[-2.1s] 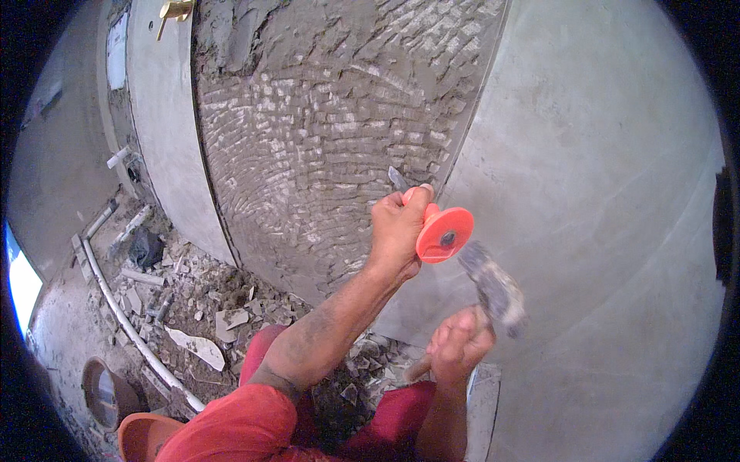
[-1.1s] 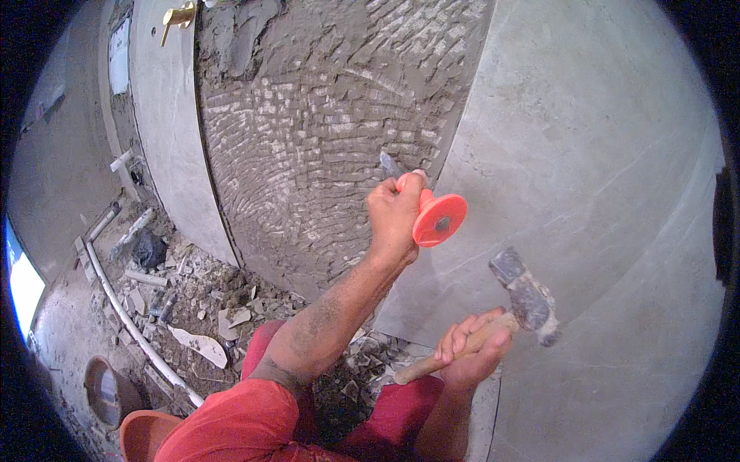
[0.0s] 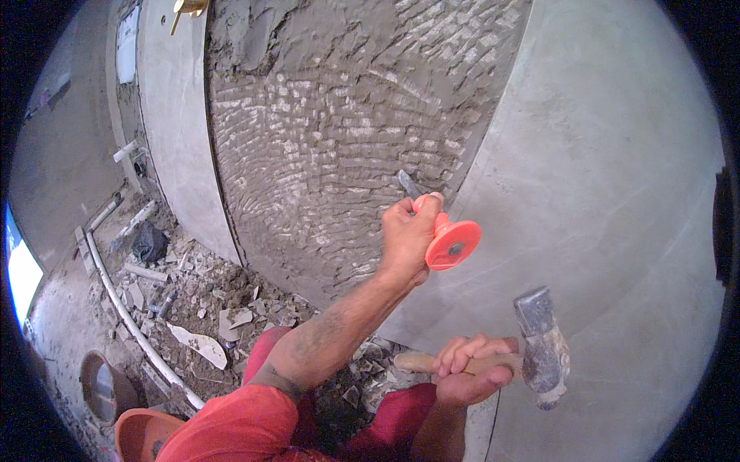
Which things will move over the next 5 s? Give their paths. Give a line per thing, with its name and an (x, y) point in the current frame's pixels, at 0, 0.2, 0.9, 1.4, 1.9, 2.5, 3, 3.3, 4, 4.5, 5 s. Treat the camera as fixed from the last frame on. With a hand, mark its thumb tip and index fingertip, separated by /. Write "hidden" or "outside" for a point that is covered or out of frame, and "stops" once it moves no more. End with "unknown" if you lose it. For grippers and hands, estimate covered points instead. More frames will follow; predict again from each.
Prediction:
chisel with orange hand guard: (435, 219) (442, 217) (439, 206) (436, 245) (445, 229) (412, 217) (447, 277) (459, 254) (476, 237) stops
ball-peen hammer with wooden handle: (502, 360) (470, 320) (467, 306) (487, 360) (474, 345) (461, 312) (479, 369) (491, 377) (491, 338) (506, 342) (527, 368)
left hand: (436, 197)/(438, 214) (441, 194)/(439, 208) (430, 186)/(429, 201) (438, 222)/(438, 242) (442, 207)/(446, 221) (410, 203)/(410, 218) (453, 256)/(451, 272) (464, 231)/(463, 248) (475, 217)/(476, 232) (479, 212)/(477, 230) (481, 212)/(481, 229)
right hand: (508, 371)/(483, 347) (469, 329)/(465, 326) (473, 303)/(460, 317) (500, 371)/(473, 362) (474, 342)/(456, 349) (465, 307)/(450, 327) (487, 374)/(465, 369) (501, 389)/(480, 378) (498, 334)/(478, 341) (523, 327)/(494, 333) (547, 369)/(515, 362)

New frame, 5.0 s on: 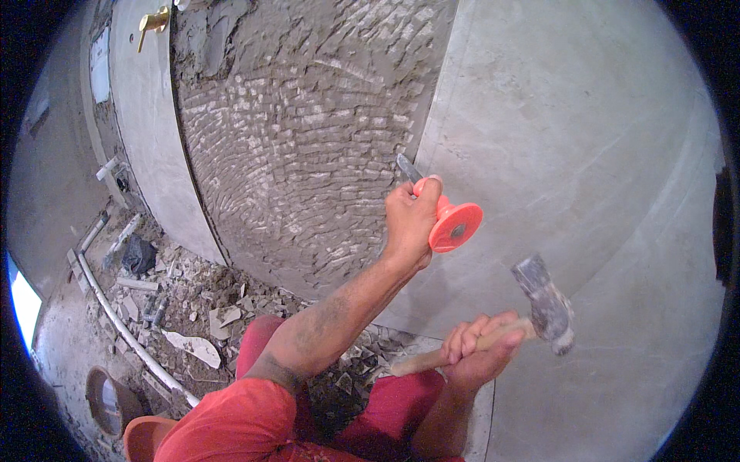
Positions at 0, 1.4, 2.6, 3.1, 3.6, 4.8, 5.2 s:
chisel with orange hand guard: (435, 201) (430, 189) (425, 212) (427, 212) (418, 151) (437, 129) (439, 127)
ball-peen hammer with wooden handle: (502, 335) (491, 313) (475, 336) (464, 306) (492, 325) (486, 281) (479, 275)
left hand: (435, 180)/(438, 198) (426, 172)/(429, 186) (426, 187)/(427, 206) (427, 191)/(422, 209) (430, 131)/(428, 152) (441, 110)/(444, 130) (447, 112)/(445, 133)
right hand: (523, 335)/(489, 330) (499, 292)/(474, 301) (479, 328)/(457, 329) (462, 298)/(448, 312) (515, 333)/(478, 319) (484, 281)/(458, 272) (482, 255)/(455, 261)

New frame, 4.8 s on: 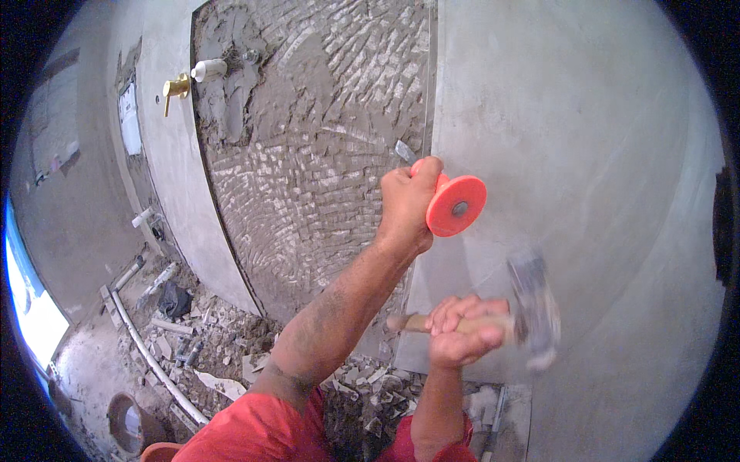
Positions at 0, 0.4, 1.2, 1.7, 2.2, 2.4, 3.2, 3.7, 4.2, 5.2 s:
chisel with orange hand guard: (435, 181) (437, 180) (440, 180) (441, 179) (443, 175) (441, 173) (405, 177) (402, 181) (411, 168) (414, 160)
ball-peen hammer with wooden handle: (491, 321) (487, 316) (481, 293) (476, 294) (497, 298) (489, 279) (475, 307) (467, 326) (449, 293) (476, 304)
left hand: (437, 163)/(442, 181) (442, 164)/(443, 184) (441, 164)/(444, 184) (441, 162)/(445, 182) (442, 158)/(447, 179) (440, 158)/(445, 174) (410, 163)/(416, 182) (413, 163)/(412, 184) (417, 155)/(421, 171) (421, 144)/(423, 165)
right hand: (489, 321)/(465, 315) (487, 297)/(463, 305) (490, 286)/(462, 299) (490, 282)/(463, 298) (511, 277)/(476, 295) (503, 269)/(473, 293) (489, 297)/(457, 303) (494, 329)/(453, 322) (440, 302)/(434, 293) (487, 290)/(458, 289)

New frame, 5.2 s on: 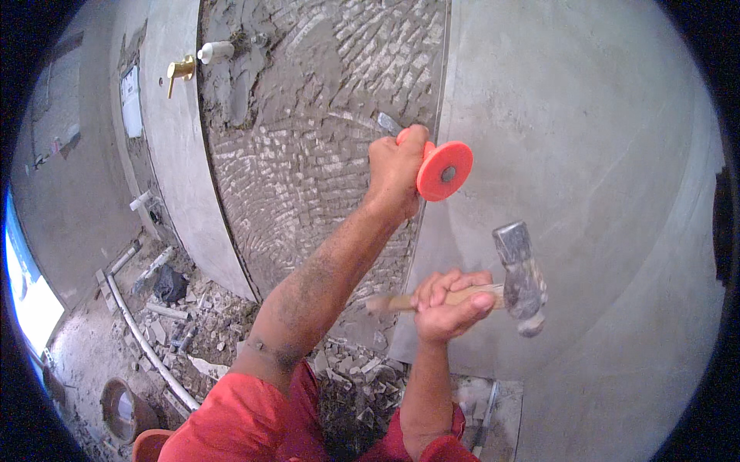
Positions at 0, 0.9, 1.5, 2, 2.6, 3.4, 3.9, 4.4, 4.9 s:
chisel with orange hand guard: (421, 149) (419, 148) (418, 146) (413, 142) (415, 137) (421, 132) (416, 132) (413, 128) (411, 126)
ball-peen hammer with wooden handle: (476, 296) (473, 289) (468, 268) (451, 251) (495, 317) (485, 274) (478, 248) (468, 247) (484, 255)
left hand: (428, 134)/(429, 155) (423, 133)/(426, 154) (420, 132)/(423, 151) (418, 127)/(421, 144) (424, 123)/(429, 126) (424, 116)/(432, 129) (419, 114)/(425, 129) (418, 112)/(423, 126) (414, 109)/(420, 124)
right hand: (487, 282)/(459, 279) (473, 261)/(444, 276) (483, 259)/(449, 268) (456, 249)/(439, 273) (509, 325)/(472, 305) (489, 240)/(459, 264) (488, 240)/(459, 265) (481, 238)/(455, 254) (473, 231)/(454, 255)

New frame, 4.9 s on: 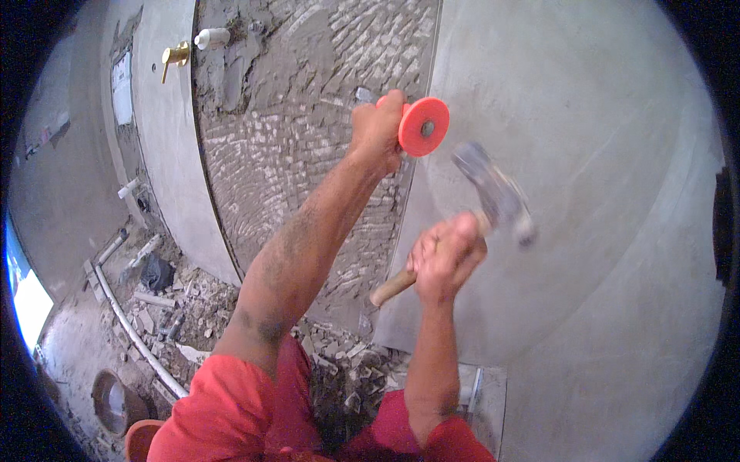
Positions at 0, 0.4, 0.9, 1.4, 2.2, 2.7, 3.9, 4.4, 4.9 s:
chisel with orange hand guard: (399, 113) (398, 113) (397, 111) (395, 112) (391, 137) (383, 121) (377, 119) (331, 182) (422, 156)
ball-peen hammer with wooden handle: (466, 234) (469, 242) (459, 212) (439, 205) (473, 264) (430, 218) (419, 221) (427, 263) (465, 321)
left hand: (402, 97)/(407, 111) (402, 98)/(409, 112) (401, 96)/(407, 111) (398, 99)/(404, 114) (397, 124)/(399, 139) (388, 105)/(399, 114) (374, 99)/(377, 117) (345, 161)/(339, 181) (428, 134)/(434, 158)
right hand: (456, 211)/(437, 234) (477, 211)/(445, 234) (463, 203)/(436, 230) (461, 199)/(435, 225) (491, 257)/(455, 271) (423, 216)/(416, 235) (412, 212)/(407, 231) (423, 264)/(410, 265) (475, 329)/(450, 303)

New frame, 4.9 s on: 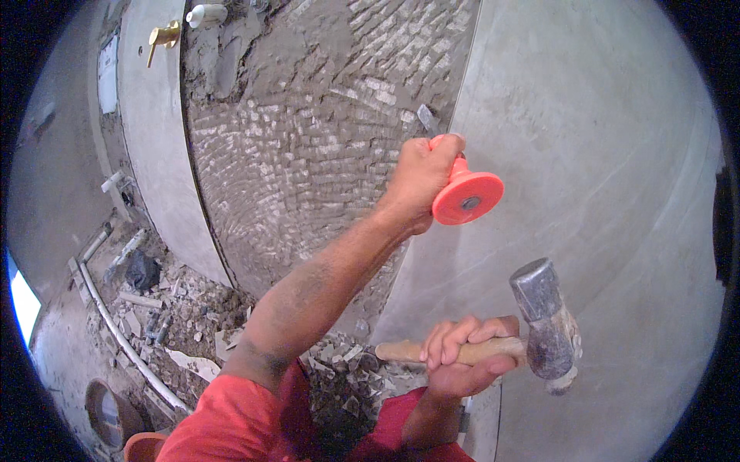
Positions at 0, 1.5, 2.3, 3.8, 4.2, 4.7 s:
chisel with orange hand guard: (450, 165) (464, 142) (448, 140) (332, 318) (313, 336) (305, 339)
ball-peen hammer with wooden handle: (497, 350) (499, 259) (508, 297) (354, 333) (331, 343) (323, 348)
left hand: (459, 141)/(462, 167) (466, 124)/(470, 147) (459, 125)/(457, 145) (331, 296)/(350, 312) (307, 309)/(329, 323) (311, 326)/(316, 332)
right hand: (510, 360)/(479, 329) (510, 253)/(482, 275) (509, 265)/(479, 285) (344, 342)/(354, 334) (324, 354)/(340, 346) (333, 334)/(336, 339)

